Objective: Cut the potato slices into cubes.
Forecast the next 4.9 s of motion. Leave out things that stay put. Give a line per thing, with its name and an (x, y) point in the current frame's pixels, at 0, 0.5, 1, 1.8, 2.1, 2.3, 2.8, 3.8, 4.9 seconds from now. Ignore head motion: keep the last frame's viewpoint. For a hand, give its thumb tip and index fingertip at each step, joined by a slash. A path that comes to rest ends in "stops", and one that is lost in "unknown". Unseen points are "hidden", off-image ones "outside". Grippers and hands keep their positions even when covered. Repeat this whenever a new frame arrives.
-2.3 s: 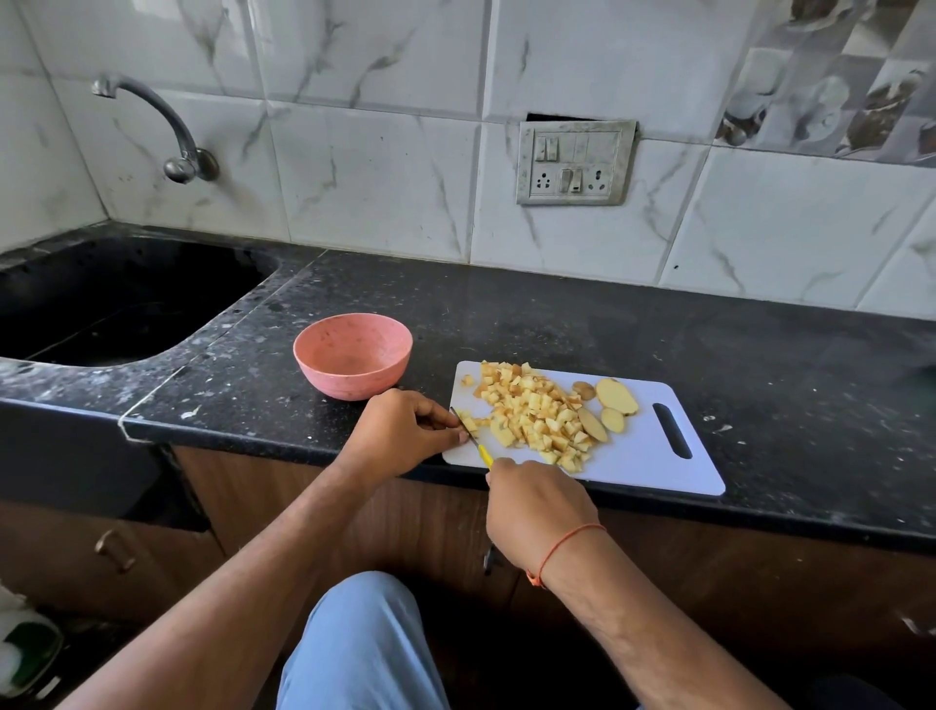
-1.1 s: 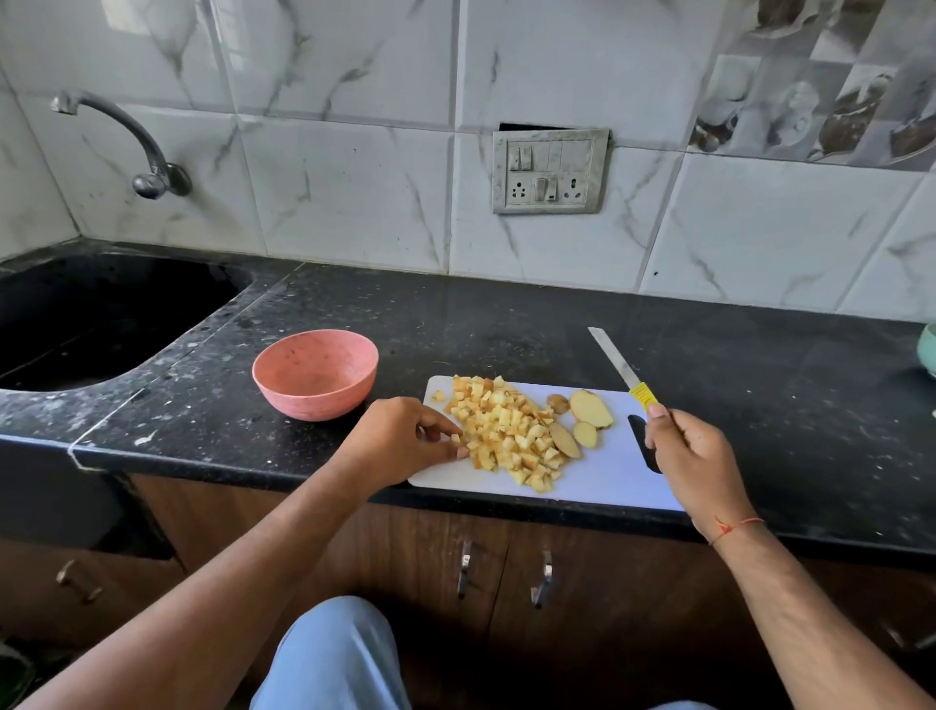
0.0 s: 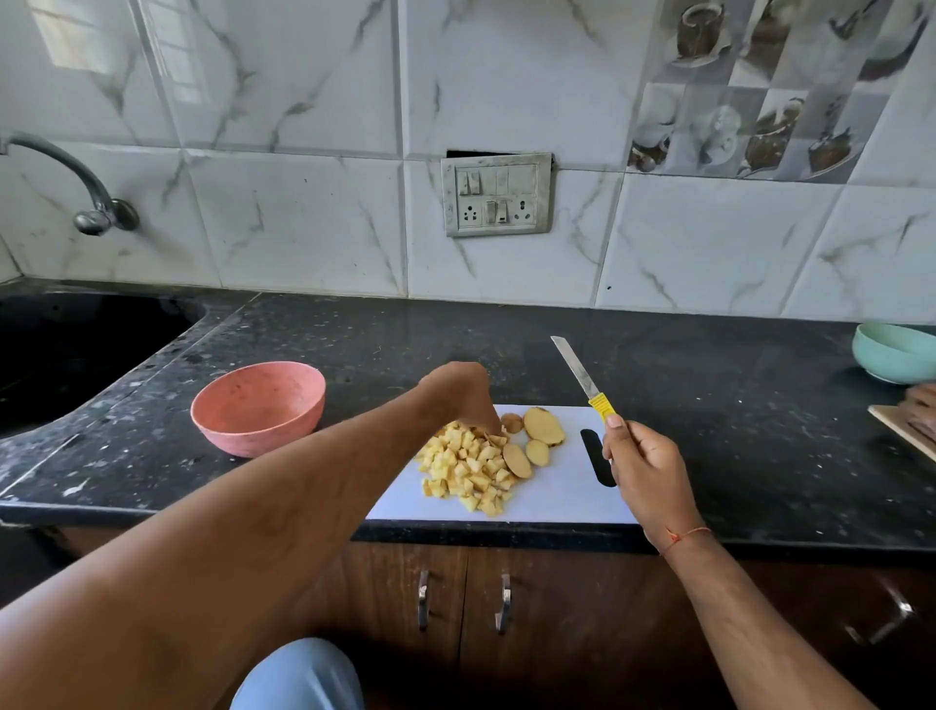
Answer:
yellow-handled knife: (597, 398) (595, 400) (466, 500) (426, 503) (411, 508) (409, 502) (420, 502) (438, 540) (413, 530)
oval potato slice: hidden (455, 389) (378, 477) (385, 486) (386, 485) (389, 480) (394, 484) stops
left hand: (496, 429)/(469, 420) (450, 367)/(449, 375) (374, 447)/(380, 449) (386, 503)/(381, 462) (388, 502)/(377, 464) (387, 496)/(379, 465) (378, 495)/(378, 461) (383, 527)/(390, 489) (384, 528)/(382, 493)
right hand: (612, 418)/(608, 458) (611, 421)/(607, 462) (481, 525)/(499, 558) (433, 521)/(437, 509) (418, 525)/(418, 493) (418, 519)/(415, 487) (426, 518)/(427, 478) (460, 563)/(448, 522) (431, 557)/(422, 498)

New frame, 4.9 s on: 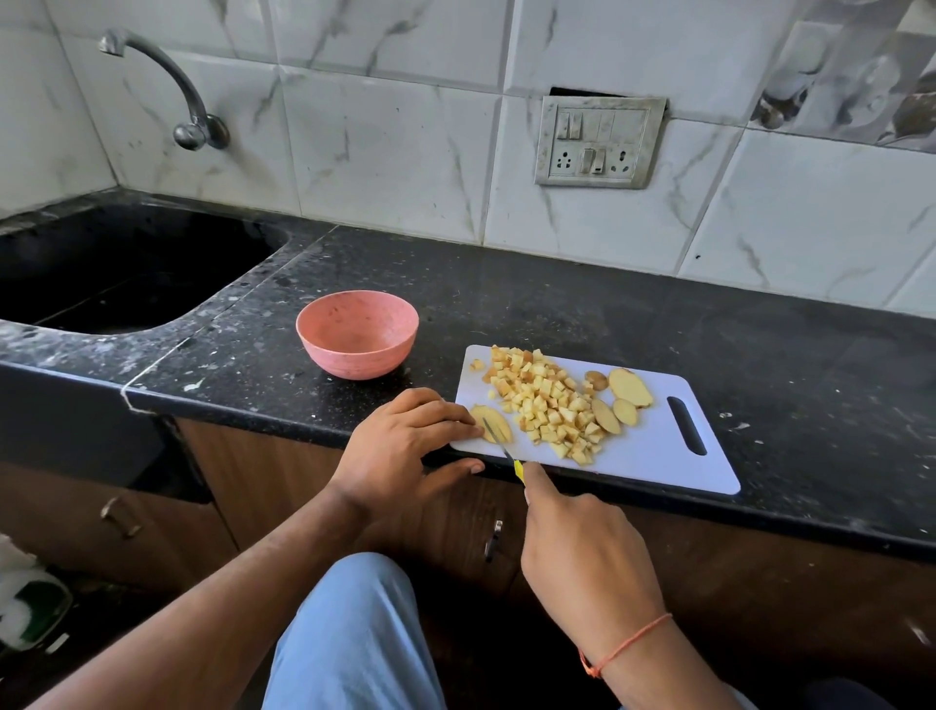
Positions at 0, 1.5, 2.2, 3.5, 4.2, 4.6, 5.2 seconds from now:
yellow-handled knife: (516, 466) (516, 469) (573, 476) (530, 455) (548, 469) (515, 455) (541, 472)
left hand: (478, 462)/(475, 429) (478, 459)/(473, 423) (483, 422)/(512, 409) (487, 431)/(484, 410) stops
right hand: (535, 492)/(525, 437) (544, 499)/(530, 440) (592, 504)/(588, 441) (541, 474)/(542, 426) (566, 495)/(559, 436) (527, 478)/(526, 422) (564, 506)/(552, 446)

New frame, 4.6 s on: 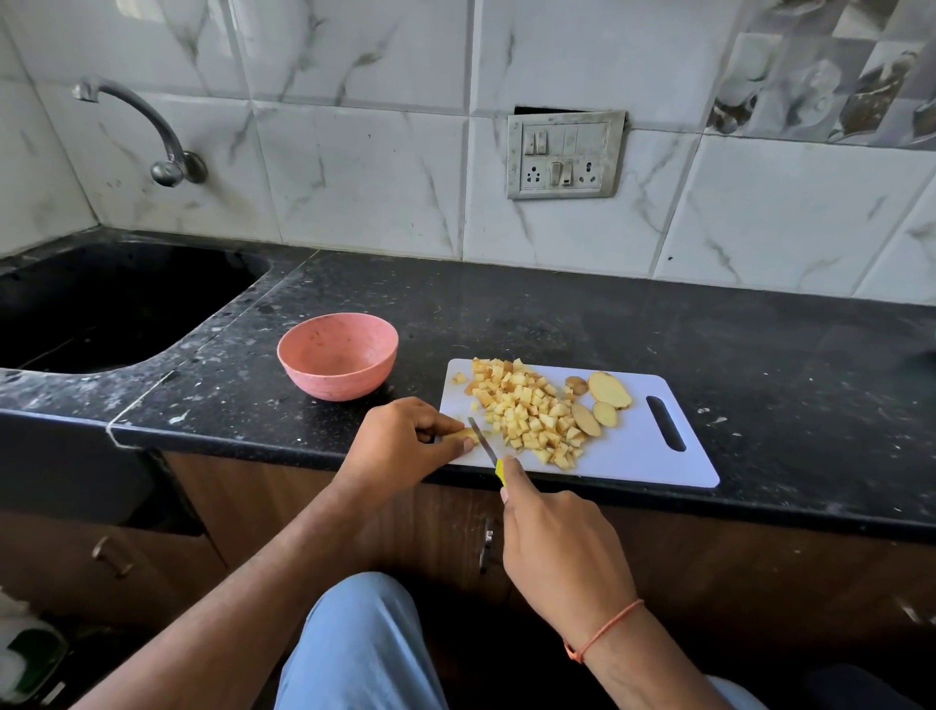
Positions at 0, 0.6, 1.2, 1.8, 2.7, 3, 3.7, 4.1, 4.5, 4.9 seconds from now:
yellow-handled knife: (496, 464) (523, 479) (495, 459) (501, 456) (494, 456) (486, 456) (523, 467) (496, 454) (485, 459) (469, 442)
right hand: (508, 485)/(505, 431) (547, 511)/(532, 453) (504, 479)/(503, 426) (509, 476)/(508, 423) (503, 478)/(501, 424) (504, 488)/(497, 429) (538, 492)/(529, 436) (509, 479)/(505, 425) (495, 482)/(493, 426) (496, 481)/(483, 420)

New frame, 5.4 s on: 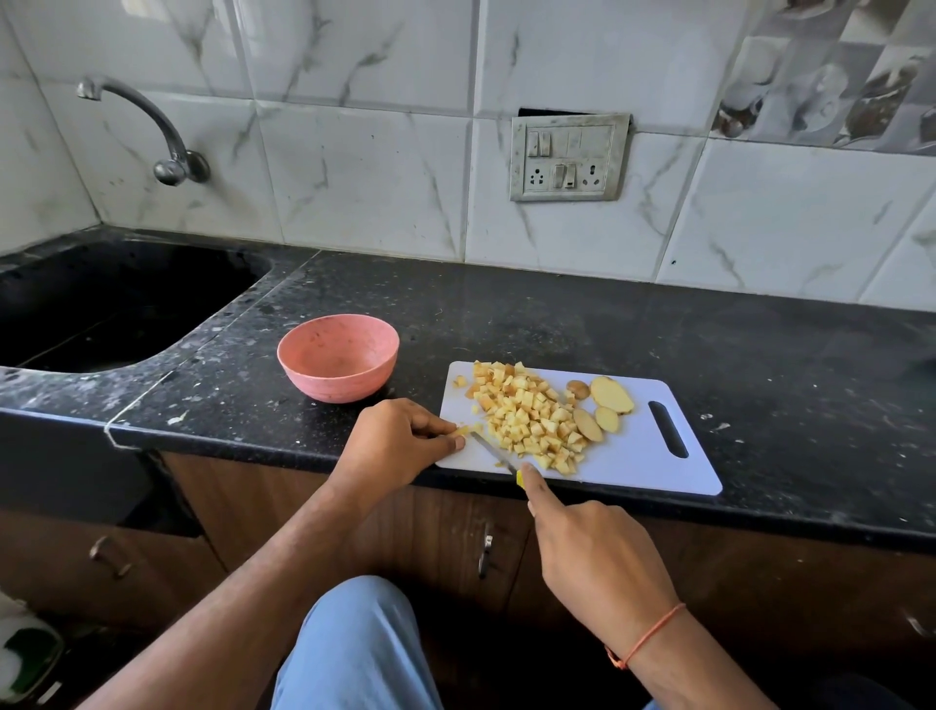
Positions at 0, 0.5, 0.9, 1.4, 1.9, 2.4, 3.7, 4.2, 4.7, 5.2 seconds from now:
yellow-handled knife: (516, 473) (527, 438) (487, 463) (501, 468) (489, 456) (503, 447) (518, 475) (667, 383) (678, 382) (686, 383)
oval potato slice: (465, 432) (457, 433) (457, 435) (462, 430) (456, 433) (463, 431) (465, 429) (484, 421) hidden hidden
left hand: (462, 440)/(454, 427) (458, 449)/(452, 422) (459, 442)/(452, 428) (458, 439)/(453, 428) (451, 439)/(447, 401) (458, 436)/(452, 425) (461, 433)/(456, 427) (477, 424)/(479, 418) (518, 371)/(519, 369) (605, 446)/(583, 411)
right hand: (538, 508)/(521, 447) (538, 486)/(537, 441) (500, 501)/(492, 450) (512, 496)/(506, 438) (504, 475)/(496, 430) (512, 463)/(508, 415) (540, 502)/(522, 449) (684, 406)/(673, 376) (701, 403)/(689, 374) (708, 401)/(696, 372)

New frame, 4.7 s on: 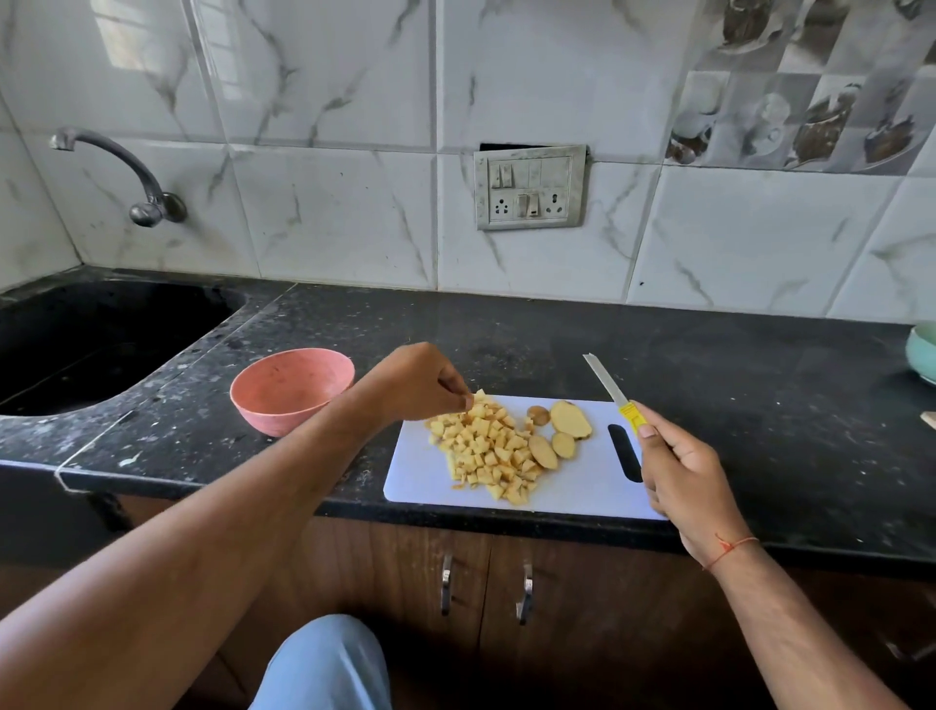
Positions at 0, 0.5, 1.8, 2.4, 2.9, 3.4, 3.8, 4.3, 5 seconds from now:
yellow-handled knife: (626, 407) (633, 407) (518, 449) (456, 493) (462, 489) (459, 483) (435, 487) (429, 477) (432, 472)
oval potato slice with brown rim: (543, 452) (549, 453) (424, 467) stops
left hand: (469, 400)/(471, 399) (558, 473)/(540, 438) (430, 489)/(416, 442) (418, 481)/(415, 429) (410, 521)/(422, 477) (412, 511)/(417, 476) (411, 504)/(419, 475) stops
right hand: (648, 427)/(635, 398) (656, 425)/(643, 396) (535, 475)/(525, 430) (467, 510)/(467, 459) (468, 507)/(468, 466) (465, 498)/(468, 459) (437, 512)/(441, 457) (440, 511)/(437, 450) (447, 503)/(437, 447)

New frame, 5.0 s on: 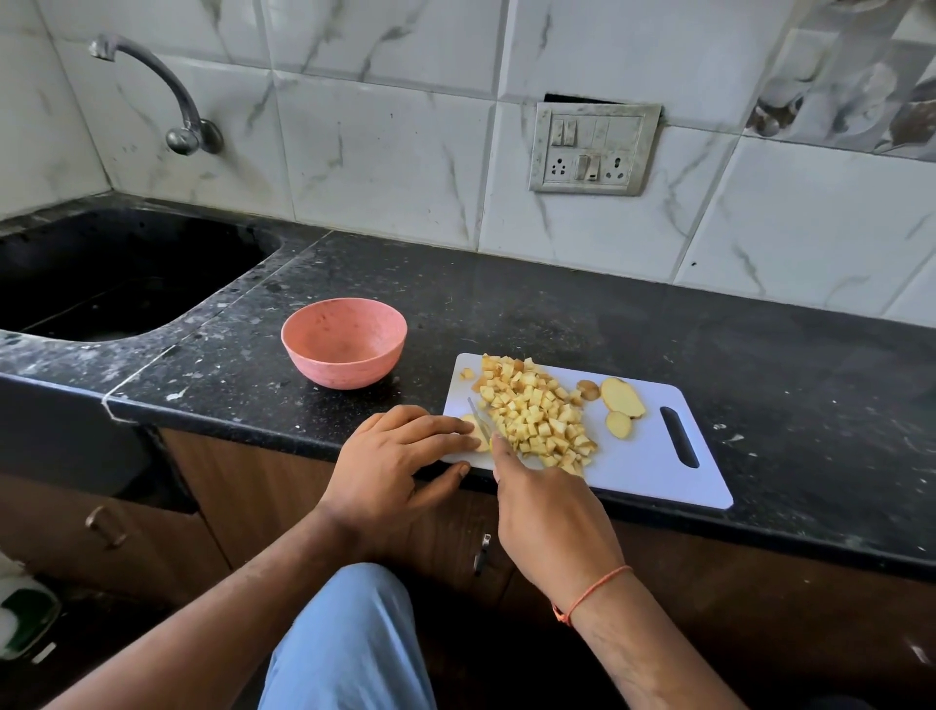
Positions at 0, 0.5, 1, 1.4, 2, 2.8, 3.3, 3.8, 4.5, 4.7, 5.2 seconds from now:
yellow-handled knife: (490, 438) (519, 492) (510, 460) (485, 451) (473, 436) (486, 441) (495, 449) (510, 468) (554, 505) (564, 495) (546, 501)
oval potato slice with brown rim: (477, 433) (478, 435) (478, 433) (475, 435) (468, 431) (479, 433) (488, 437) (495, 442) (494, 437) (498, 439) (483, 421)
left hand: (462, 463)/(471, 440) (461, 460)/(473, 442) (464, 458)/(469, 438) (460, 455)/(468, 439) (457, 460)/(460, 441) (477, 472)/(470, 445) (483, 484)/(476, 442) (486, 483)/(476, 442) (485, 466)/(480, 447) (480, 432)/(480, 420) (479, 424)/(474, 414)
right hand: (504, 471)/(496, 413) (541, 531)/(534, 458) (519, 496)/(521, 426) (509, 496)/(500, 423) (507, 468)/(486, 409) (507, 488)/(497, 421) (508, 492)/(502, 422) (534, 520)/(521, 444) (581, 547)/(566, 468) (584, 523)/(574, 457) (563, 533)/(560, 462)

